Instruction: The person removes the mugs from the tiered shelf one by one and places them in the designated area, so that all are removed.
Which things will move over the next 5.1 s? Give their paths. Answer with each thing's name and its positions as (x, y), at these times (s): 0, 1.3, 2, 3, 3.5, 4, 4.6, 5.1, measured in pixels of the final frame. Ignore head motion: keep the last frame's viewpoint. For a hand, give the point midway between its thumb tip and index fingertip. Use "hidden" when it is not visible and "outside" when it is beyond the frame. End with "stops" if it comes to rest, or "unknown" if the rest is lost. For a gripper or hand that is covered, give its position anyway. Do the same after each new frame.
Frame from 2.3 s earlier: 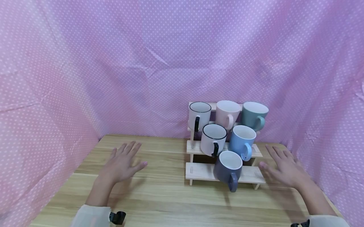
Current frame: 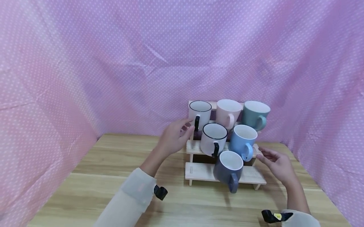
white mug with black rim and handle: (200, 115) (199, 115) (188, 113) (142, 118) (135, 127) (134, 133) stops
left hand: (193, 124) (197, 121) (183, 118) (136, 123) (129, 133) (127, 139) stops

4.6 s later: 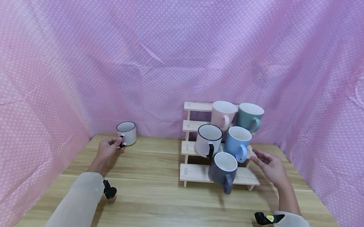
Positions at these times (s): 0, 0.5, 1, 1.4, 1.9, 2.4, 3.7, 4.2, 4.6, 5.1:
left hand: (119, 141) (119, 141) (114, 128) (127, 118) (147, 119) (165, 120) (206, 120) (218, 123) (227, 126) (228, 125)

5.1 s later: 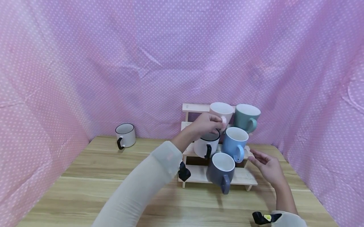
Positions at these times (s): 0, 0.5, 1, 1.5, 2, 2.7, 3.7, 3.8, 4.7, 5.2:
pale pink mug: (221, 116) (221, 116) (221, 116) (221, 112) (214, 106) (191, 99) (152, 106) (151, 109) (146, 130) (146, 135)
left hand: (225, 126) (226, 123) (226, 119) (223, 116) (215, 109) (190, 102) (151, 110) (150, 113) (145, 135) (143, 141)

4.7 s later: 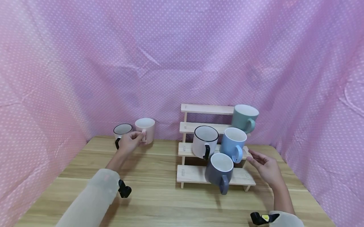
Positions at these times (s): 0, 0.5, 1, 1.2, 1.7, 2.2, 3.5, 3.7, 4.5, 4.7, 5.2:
left hand: (143, 135) (142, 142) (137, 142) (137, 141) (137, 141) (133, 138) (162, 117) (171, 117) (209, 117) (216, 117) (234, 122)

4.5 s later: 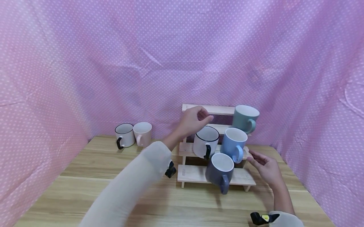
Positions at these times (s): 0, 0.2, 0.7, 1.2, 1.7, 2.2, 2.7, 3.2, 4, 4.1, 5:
teal green mug: (246, 119) (246, 119) (246, 119) (246, 119) (246, 119) (246, 119) (246, 119) (246, 119) (249, 120) (251, 119) (237, 104)
left hand: (210, 117) (217, 118) (235, 122) (250, 127) (255, 131) (256, 131) (257, 131) (257, 126) (256, 122) (257, 121) (239, 107)

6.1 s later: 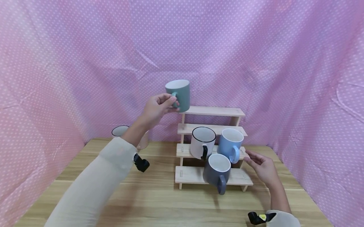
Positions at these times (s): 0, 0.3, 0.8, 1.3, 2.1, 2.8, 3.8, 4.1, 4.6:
teal green mug: (179, 95) (168, 97) (158, 104) (157, 115) (161, 134) (159, 137) stops
left hand: (175, 100) (164, 102) (154, 108) (154, 120) (158, 139) (156, 144) (156, 144) (155, 143) (155, 134)

